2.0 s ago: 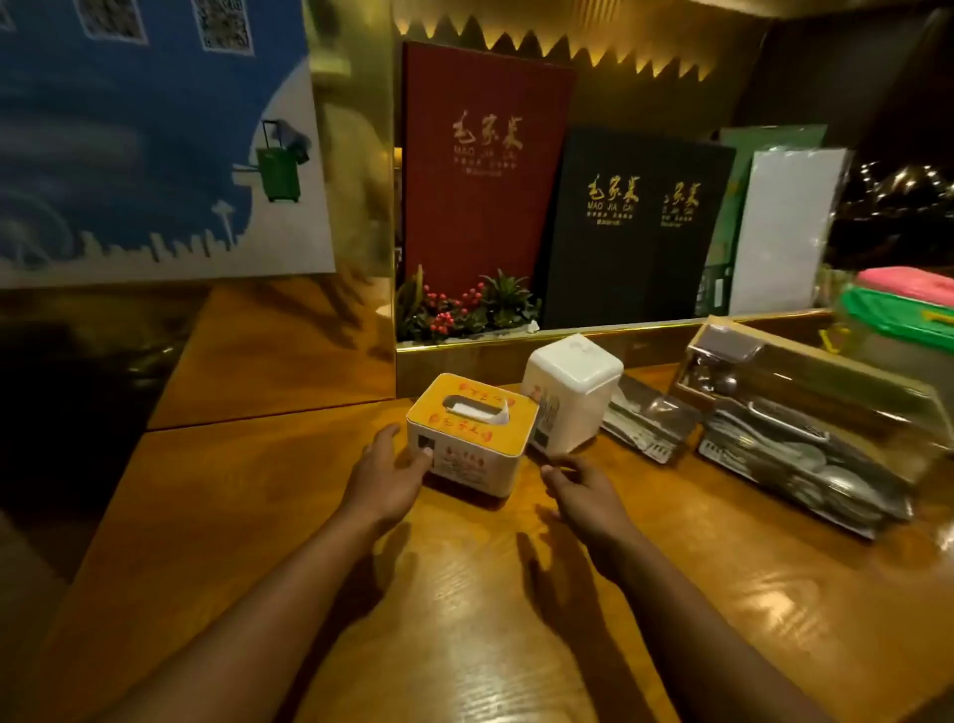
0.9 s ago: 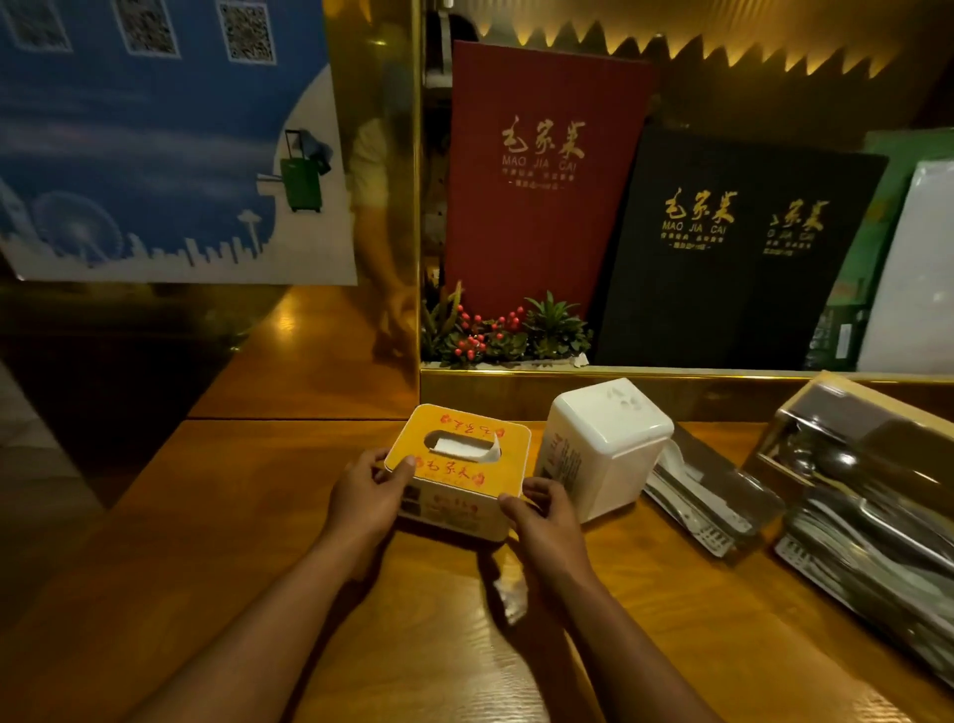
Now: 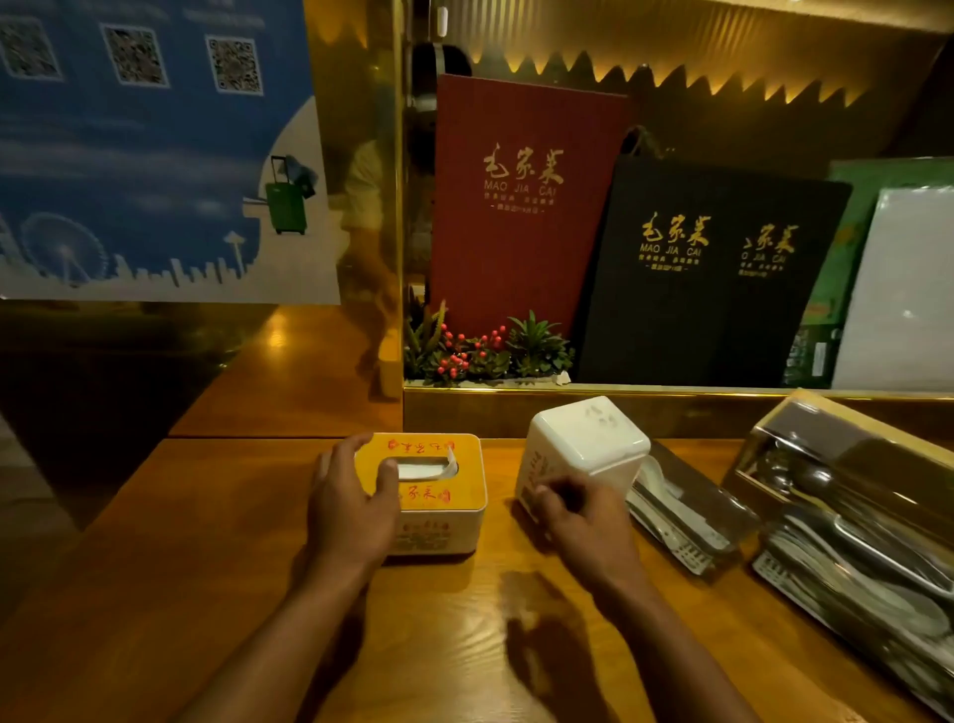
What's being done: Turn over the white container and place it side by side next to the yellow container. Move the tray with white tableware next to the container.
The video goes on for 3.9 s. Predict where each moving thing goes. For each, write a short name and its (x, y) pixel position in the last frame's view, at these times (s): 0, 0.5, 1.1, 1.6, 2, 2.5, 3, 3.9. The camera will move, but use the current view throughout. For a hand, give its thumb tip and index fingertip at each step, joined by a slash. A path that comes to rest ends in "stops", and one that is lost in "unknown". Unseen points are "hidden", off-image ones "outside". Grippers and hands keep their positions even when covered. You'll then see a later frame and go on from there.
white tissue box with yellow lid: (584, 455) (588, 467) (599, 521) (601, 530) (598, 531) (586, 530) stops
gray tray with white spoons and small cup: (686, 510) (686, 510) (686, 510) (686, 510) (686, 510) (686, 510) (686, 510) (711, 522)
left hand: (387, 457)/(370, 430) (569, 440)/(547, 417) (575, 548)/(552, 496) (571, 569)/(566, 522) (563, 506)/(512, 468) (552, 579)/(534, 538) (648, 655)/(654, 650) (744, 634)/(699, 565)
right hand: (541, 485)/(534, 483) (636, 429)/(638, 430) (650, 569)/(659, 518) (660, 546)/(666, 524) (638, 550)/(681, 535) (654, 542)/(651, 515) (733, 496)/(731, 480) (728, 595)/(718, 557)

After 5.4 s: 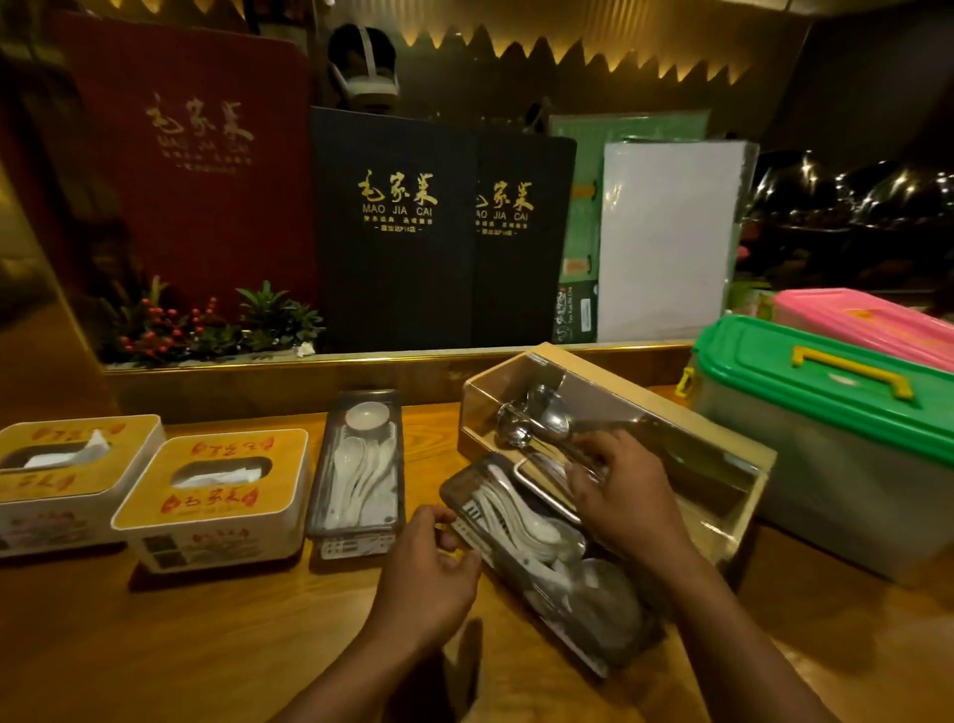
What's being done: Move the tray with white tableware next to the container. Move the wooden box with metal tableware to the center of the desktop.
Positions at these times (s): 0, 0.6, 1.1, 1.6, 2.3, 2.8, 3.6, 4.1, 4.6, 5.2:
gray tray with white spoons and ladles: (549, 562) (519, 537) (504, 547) (478, 561) (466, 561) (477, 566) stops
wooden box with metal ladles: (614, 455) (614, 455) (614, 455) (614, 455) (614, 455) (614, 455) (614, 455) (607, 471) (592, 473) (586, 471)
left hand: (478, 548)/(462, 512) (519, 553)/(481, 496) (480, 540)/(469, 500) (467, 559)/(449, 507) (446, 562)/(416, 505) (494, 519)/(488, 472) (280, 543)/(273, 473) (503, 442)/(472, 403) (527, 419)/(480, 387) (512, 413)/(474, 377)
right hand: (564, 467)/(572, 442) (545, 566)/(540, 553) (500, 574)/(492, 545) (497, 580)/(500, 527) (501, 585)/(501, 530) (602, 501)/(601, 463) (440, 508)/(462, 471) (734, 487)/(774, 495) (721, 496)/(738, 472) (716, 491)/(724, 476)

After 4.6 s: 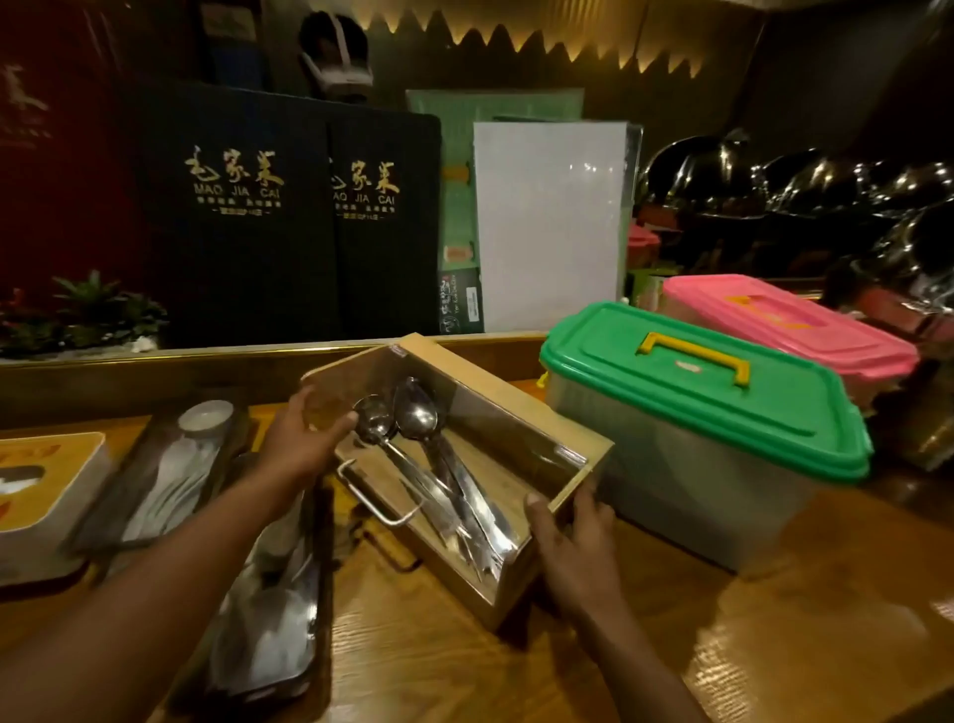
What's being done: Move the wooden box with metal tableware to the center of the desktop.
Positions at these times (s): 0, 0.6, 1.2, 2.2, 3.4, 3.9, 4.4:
gray tray with white spoons and ladles: (265, 596) (265, 596) (265, 596) (260, 604) outside (214, 649) (214, 649)
left hand: (354, 415)/(313, 382) (350, 409)/(316, 371) (354, 406)/(310, 371) (337, 480)/(316, 447) (307, 503)/(266, 456) (333, 389)/(293, 373) (337, 409)/(307, 393)
right hand: (533, 493)/(570, 466) (526, 488)/(555, 470) (536, 478)/(552, 458) (540, 484)/(567, 457) (525, 486)/(578, 444) stops

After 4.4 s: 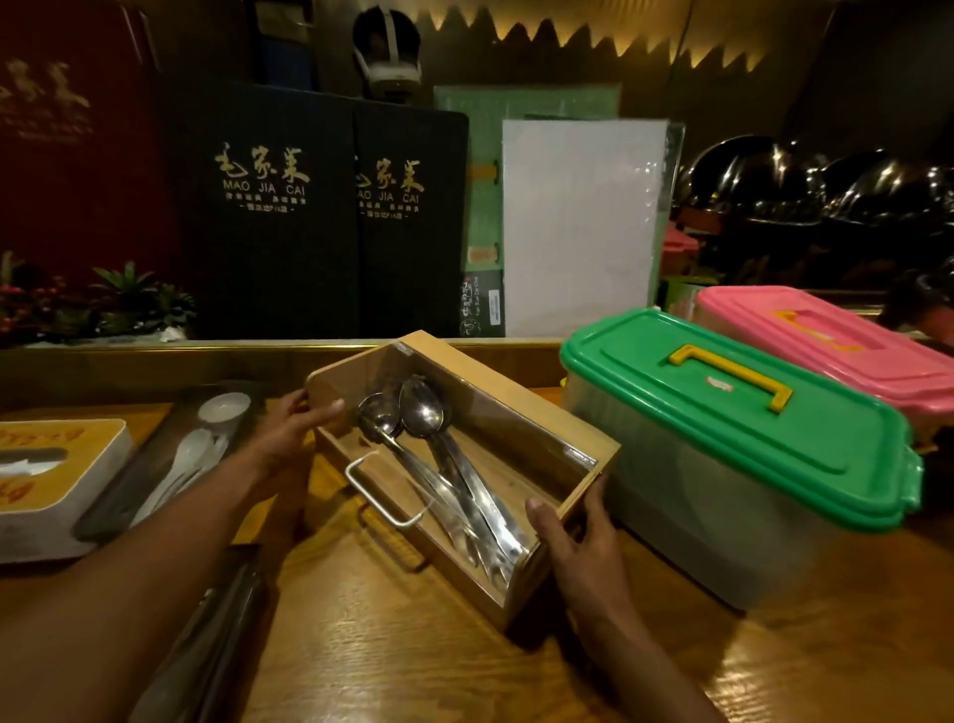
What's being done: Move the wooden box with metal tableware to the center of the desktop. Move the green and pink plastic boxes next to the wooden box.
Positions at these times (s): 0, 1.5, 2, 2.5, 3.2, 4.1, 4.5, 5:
wooden box with metal ladles: (459, 470) (424, 450) (422, 452) (429, 444) (404, 445) stops
plastic box with green lid: (730, 447) (730, 447) (730, 447) (730, 447) (730, 447) (747, 454) (745, 441) (723, 429)
left hand: (346, 411)/(321, 391) (308, 463)/(259, 452) (309, 461)/(275, 446) (316, 461)/(289, 453) (446, 436)/(423, 384) (786, 465)/(694, 418) (704, 417)/(668, 403) (651, 398)/(667, 394)
right hand: (532, 505)/(586, 464) (544, 435)/(537, 391) (549, 437)/(543, 436) (562, 426)/(547, 423) (602, 418)/(598, 395) (908, 423)/(840, 415) (903, 454)/(818, 433) (874, 449)/(811, 423)

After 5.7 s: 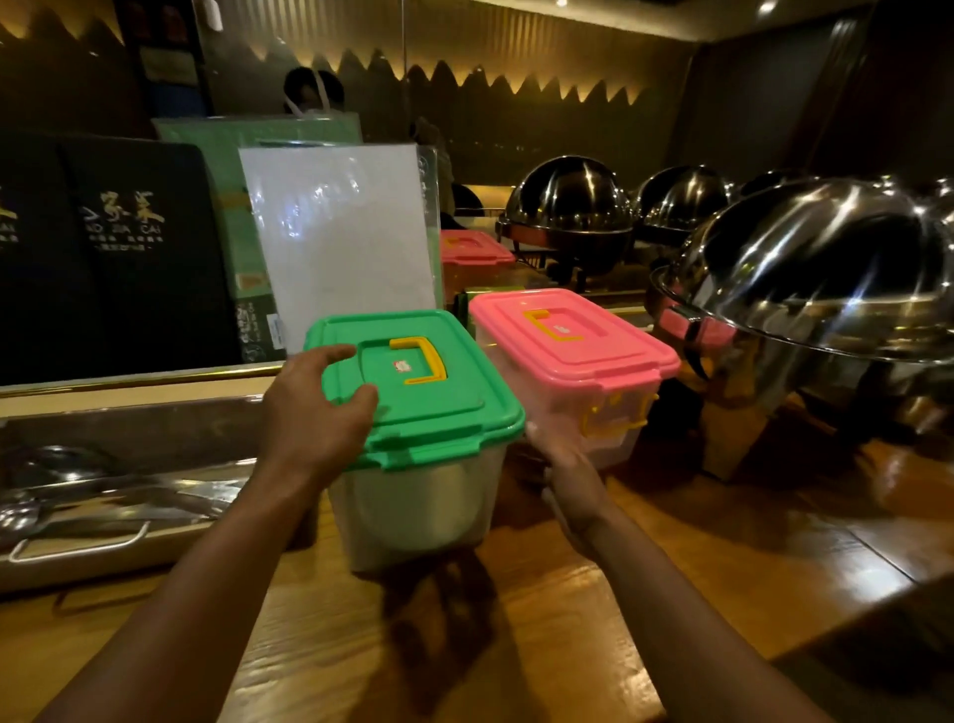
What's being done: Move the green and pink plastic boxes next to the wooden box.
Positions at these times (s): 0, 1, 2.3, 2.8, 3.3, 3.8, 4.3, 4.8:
plastic box with green lid: (414, 432) (414, 432) (414, 432) (414, 432) (414, 432) (414, 432) (414, 423) (466, 407)
plastic box with pink lid: (569, 373) (578, 376) (580, 381) (587, 378) (589, 379) (606, 374) stops
left hand: (369, 385)/(350, 346) (594, 456)/(547, 406) (599, 449)/(556, 411) (602, 449)/(572, 405) (583, 479)/(537, 426) (485, 566)/(473, 553) (407, 522)/(355, 465) (460, 491)/(414, 440)
right hand: (519, 424)/(502, 424) (651, 410)/(664, 405) (636, 451)/(641, 412) (647, 452)/(642, 413) (635, 470)/(643, 473) (496, 514)/(507, 469) (456, 508)/(473, 465) (506, 484)/(515, 457)

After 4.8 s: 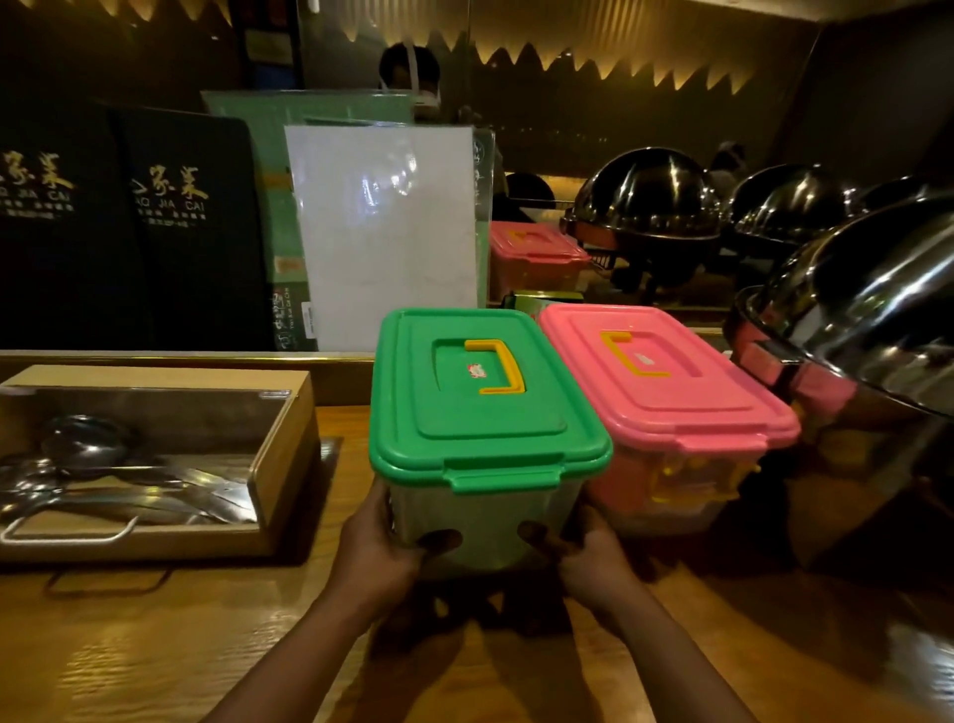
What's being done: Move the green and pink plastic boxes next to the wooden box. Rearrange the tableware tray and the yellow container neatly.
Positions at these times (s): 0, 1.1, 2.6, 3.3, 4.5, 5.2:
wooden box with metal ladles: (149, 465) (149, 465) (135, 466) (235, 439) (250, 438) (272, 434)
plastic box with green lid: (484, 435) (478, 415) (487, 414) stops
left hand: (461, 539)/(420, 467) (454, 506)/(418, 443) outside (68, 413)/(80, 410) (68, 413)/(102, 415) (95, 415)/(117, 413)
right hand: (522, 533)/(537, 499) (502, 492)/(521, 502) (206, 461)/(275, 466) (330, 417)/(361, 422) (327, 477)/(387, 484) (343, 480)/(384, 490)

